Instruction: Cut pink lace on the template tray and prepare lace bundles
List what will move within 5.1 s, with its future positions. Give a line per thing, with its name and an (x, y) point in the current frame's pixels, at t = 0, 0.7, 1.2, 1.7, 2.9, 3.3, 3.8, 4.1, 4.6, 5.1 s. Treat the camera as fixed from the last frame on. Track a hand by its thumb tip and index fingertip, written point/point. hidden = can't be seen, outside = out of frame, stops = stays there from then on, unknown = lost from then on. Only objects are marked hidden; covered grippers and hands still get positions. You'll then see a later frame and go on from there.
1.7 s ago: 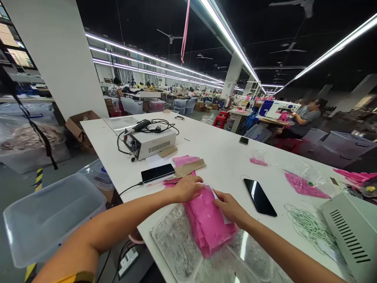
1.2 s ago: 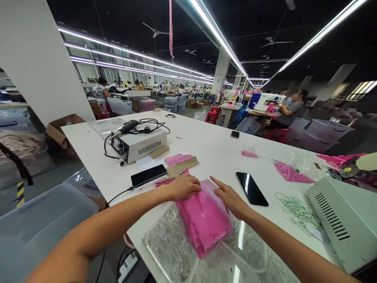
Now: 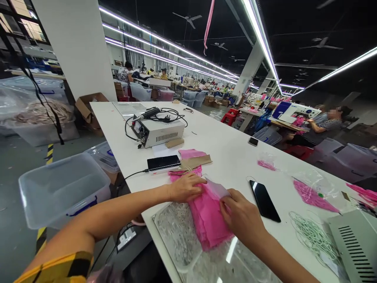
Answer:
stack of pink lace pieces: (209, 216) (206, 217) (210, 214) (208, 212) (209, 213) (204, 218) (209, 217) (211, 219) (212, 226) (217, 240)
white paper pattern piece: (217, 190) (216, 197) (231, 203) (219, 218) (228, 184) (205, 198) (213, 204) (213, 207) (215, 211) (218, 225)
left hand: (201, 193)/(199, 194) (202, 184)/(205, 186) (196, 185)/(203, 185) (196, 182)/(202, 184) (188, 202)/(193, 196) (192, 209)/(189, 206) (200, 202)/(198, 207) (201, 198)/(200, 204) (201, 204)/(204, 205) (220, 220)/(222, 220)
right hand: (224, 201)/(222, 208) (218, 206)/(219, 216) (238, 215)/(233, 214) (228, 222)/(225, 229) (244, 190)/(226, 174) (203, 201)/(201, 189) (211, 196)/(215, 206) (208, 202)/(212, 204) (212, 203)/(207, 206) (216, 213)/(211, 210)

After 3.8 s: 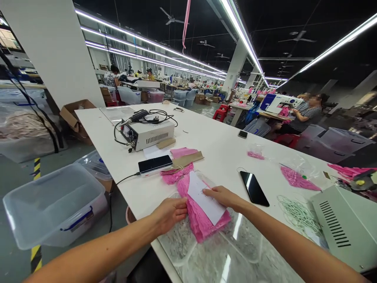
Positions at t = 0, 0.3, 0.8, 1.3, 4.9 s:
stack of pink lace pieces: (201, 211) (203, 212) (204, 219) (209, 231) hidden
white paper pattern piece: (205, 198) (205, 201) (206, 204) (209, 217) hidden
left hand: (191, 198)/(190, 203) (193, 193)/(192, 200) (192, 200)/(195, 200) (210, 212)/(213, 212) unknown
right hand: (203, 190)/(208, 200) (199, 196)/(205, 198) (202, 197)/(199, 201) (207, 206)/(203, 204) (234, 220)/(227, 209)

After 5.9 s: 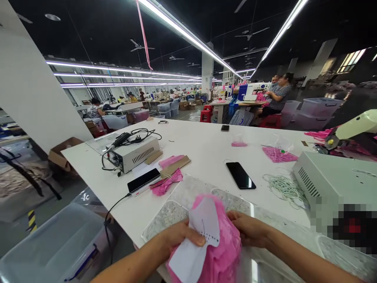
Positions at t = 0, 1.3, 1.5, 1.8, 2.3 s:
stack of pink lace pieces: (212, 244) (199, 273) (201, 278) (208, 272) (205, 269)
white paper pattern piece: (198, 239) (208, 266) (214, 267) (216, 253) (204, 254)
thin pale rubber band: hidden (207, 248) (209, 246) (214, 246) (223, 247)
left hand: (202, 246)/(211, 237) (214, 263)/(212, 254) (213, 263)/(211, 254) (216, 250)/(211, 246) (209, 248)/(210, 237)
right hand: (222, 233)/(230, 240) (228, 277)/(213, 273) (235, 257)/(229, 270) (235, 263)/(208, 241) (236, 258)/(243, 277)

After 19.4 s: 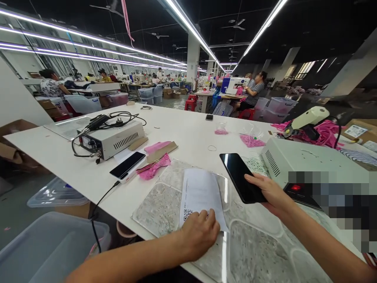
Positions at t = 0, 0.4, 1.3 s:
white sheet with QR codes: (202, 200) (211, 210) (215, 201)
black smartphone: (243, 178) (221, 188) (195, 207)
left hand: (209, 235)/(211, 232) (184, 220)/(188, 223) (189, 198)/(192, 201)
right hand: (243, 177)/(242, 179) (221, 185)/(222, 189) (201, 198)/(199, 192)

